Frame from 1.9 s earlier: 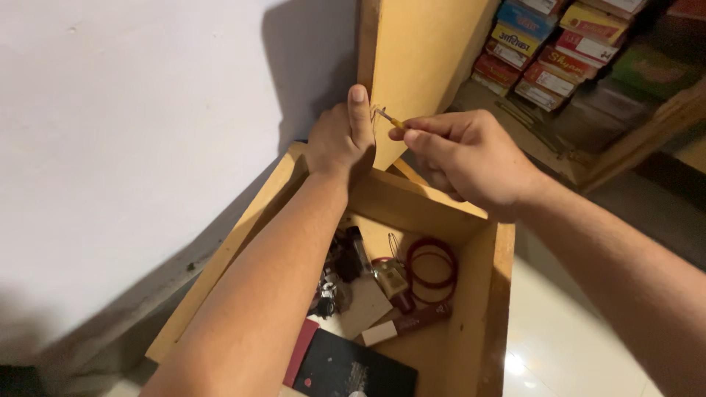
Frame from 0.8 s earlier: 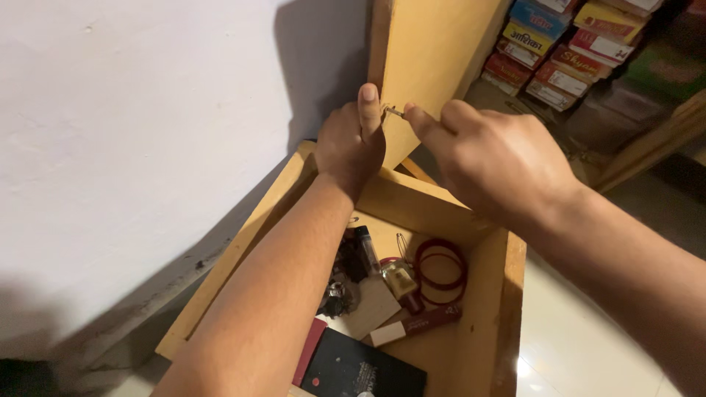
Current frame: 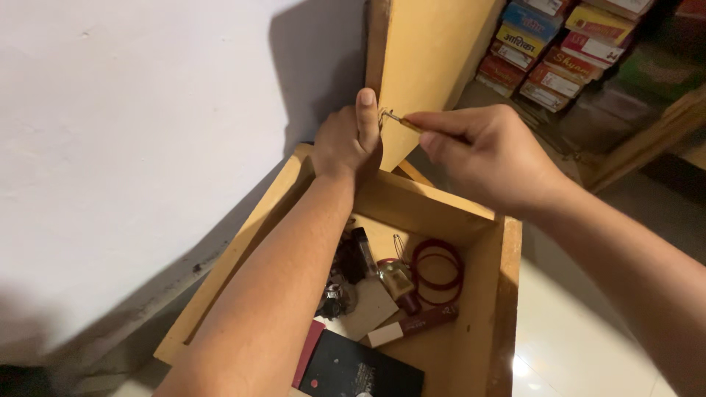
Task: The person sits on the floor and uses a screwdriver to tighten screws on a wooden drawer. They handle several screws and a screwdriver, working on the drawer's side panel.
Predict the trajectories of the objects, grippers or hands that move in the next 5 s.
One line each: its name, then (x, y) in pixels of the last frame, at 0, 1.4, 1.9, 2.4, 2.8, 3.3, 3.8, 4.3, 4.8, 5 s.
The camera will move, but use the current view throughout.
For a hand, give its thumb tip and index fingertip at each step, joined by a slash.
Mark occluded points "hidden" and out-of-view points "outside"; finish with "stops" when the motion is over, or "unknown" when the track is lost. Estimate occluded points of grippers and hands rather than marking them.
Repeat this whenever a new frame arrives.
yellow-handled screwdriver: (411, 126) (417, 134) (394, 121) (416, 132) (410, 125) (415, 132) (407, 123) (416, 134) (410, 121) (432, 138)
right hand: (430, 130)/(412, 105) (438, 139)/(415, 135) (440, 149)/(410, 114) (437, 132)/(413, 124) (425, 129)/(406, 103) (427, 132)/(420, 159) (443, 147)/(434, 128) (435, 132)/(406, 145) (439, 145)/(431, 122) (449, 122)/(439, 130)

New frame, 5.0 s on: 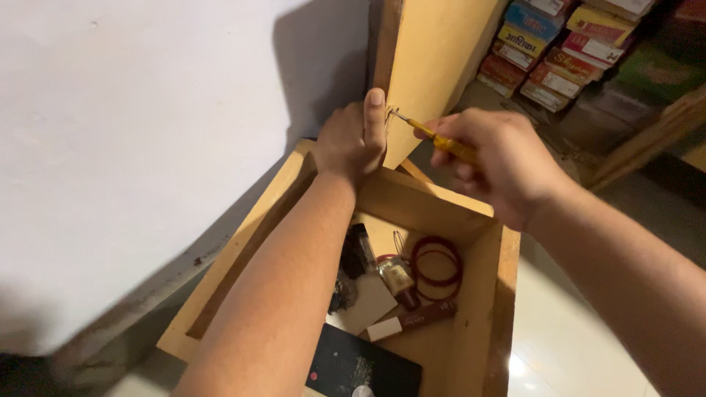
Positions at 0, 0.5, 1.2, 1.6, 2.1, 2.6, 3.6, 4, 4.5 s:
yellow-handled screwdriver: (432, 136) (408, 120) (417, 130) (424, 125) (419, 123) (437, 134) (426, 136) (423, 135) (409, 115)
right hand: (451, 121)/(440, 128) (432, 130)/(420, 119) (438, 130)/(421, 140) (432, 134)/(430, 124) (445, 135)/(423, 113) (453, 126)/(429, 121) (449, 130)/(416, 149) (440, 130)/(415, 139) (433, 142)/(425, 132)

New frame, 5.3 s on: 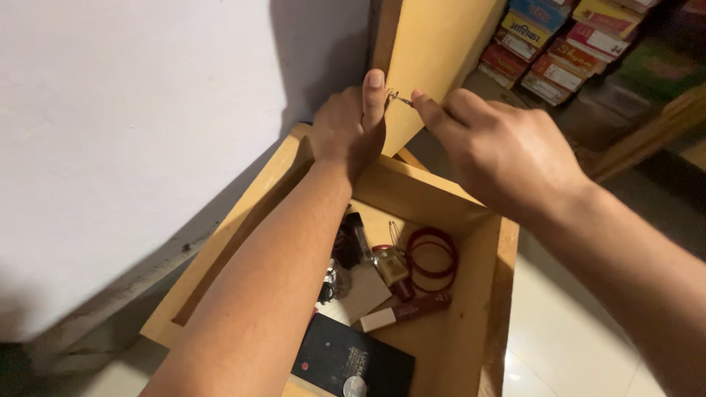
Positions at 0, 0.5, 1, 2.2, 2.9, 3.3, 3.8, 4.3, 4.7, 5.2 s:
yellow-handled screwdriver: (409, 103) (432, 127) (421, 118) (430, 129) (427, 131) (432, 126) (428, 125) (434, 123) (429, 126) (435, 129)
right hand: (445, 126)/(430, 102) (450, 127)/(426, 112) (446, 116)/(433, 118) (418, 142)/(443, 120) (448, 144)/(448, 141) (457, 134)/(442, 135) (450, 132)/(439, 130) (425, 130)/(437, 101) (440, 142)/(446, 137) (443, 136)/(454, 135)

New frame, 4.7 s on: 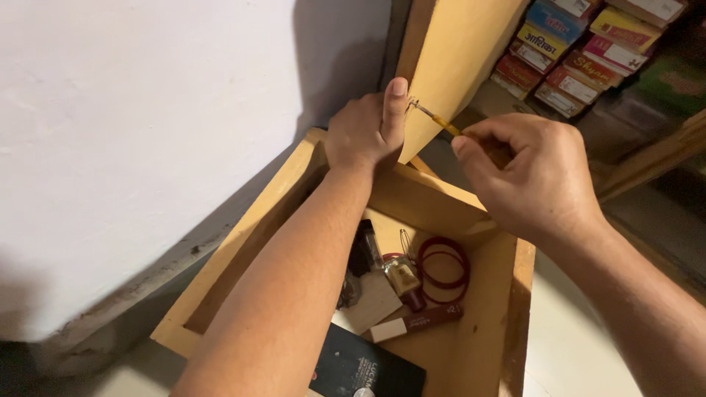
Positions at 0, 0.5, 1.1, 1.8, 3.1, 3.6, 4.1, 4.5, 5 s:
yellow-handled screwdriver: (450, 129) (456, 132) (453, 125) (454, 125) (487, 100) outside outside outside outside
small metal screw: (414, 103) (416, 103) (412, 100) (414, 103) (436, 109) outside outside hidden hidden
left hand: (400, 80)/(394, 126) (402, 82)/(396, 124) (397, 78)/(393, 126) (398, 80)/(393, 128) (406, 77)/(395, 122) (385, 78)/(366, 128) (469, 115)/(425, 130) outside outside
right hand: (461, 146)/(467, 141) (464, 140)/(475, 140) (456, 141)/(471, 129) (473, 139)/(484, 134) (446, 118)/(444, 120) outside outside outside outside

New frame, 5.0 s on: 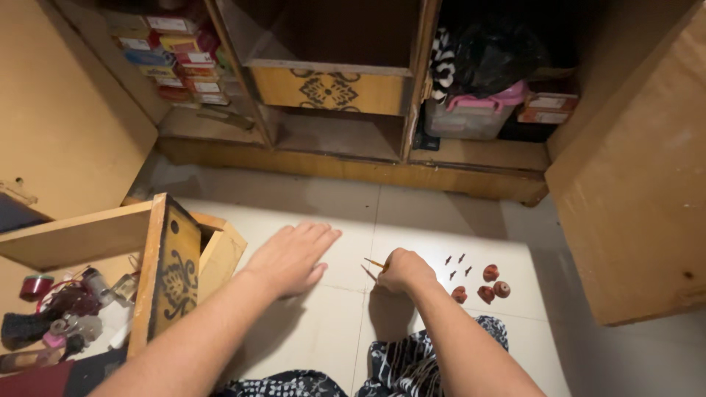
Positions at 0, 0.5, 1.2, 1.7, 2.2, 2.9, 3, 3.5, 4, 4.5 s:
yellow-handled screwdriver: (381, 265) (391, 247) (327, 237) (7, 197) outside outside stops
left hand: (323, 266)/(334, 229) (258, 253)/(261, 223) outside outside outside outside outside outside outside outside
right hand: (383, 279)/(389, 272) (389, 261)/(397, 260) (325, 245)/(338, 233) (14, 201)/(24, 186) (8, 209)/(21, 207) (3, 211)/(21, 219) (1, 213)/(19, 218) outside/(17, 216) outside/(14, 215) outside

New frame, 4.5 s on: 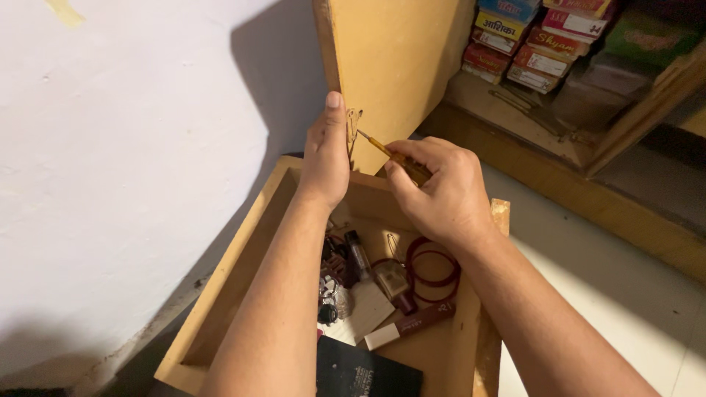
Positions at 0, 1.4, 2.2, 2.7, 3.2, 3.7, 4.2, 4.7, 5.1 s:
yellow-handled screwdriver: (388, 152) (383, 153) (379, 154) (372, 147) (369, 144) (375, 151) (382, 154) (377, 154) (375, 153)
left hand: (331, 95)/(370, 103) (337, 96)/(372, 118) (333, 92)/(358, 130) (333, 95)/(349, 134) (329, 91)/(349, 130) (337, 94)/(362, 130) (335, 97)/(357, 135) (337, 100)/(362, 130) (339, 94)/(356, 111)
right hand: (395, 167)/(393, 148) (390, 162)/(392, 160) (378, 168)/(391, 166) (382, 153)/(386, 163) (400, 162)/(402, 144) (393, 154)/(394, 172) (382, 169)/(384, 166) (383, 158)/(383, 185) (377, 158)/(396, 175)

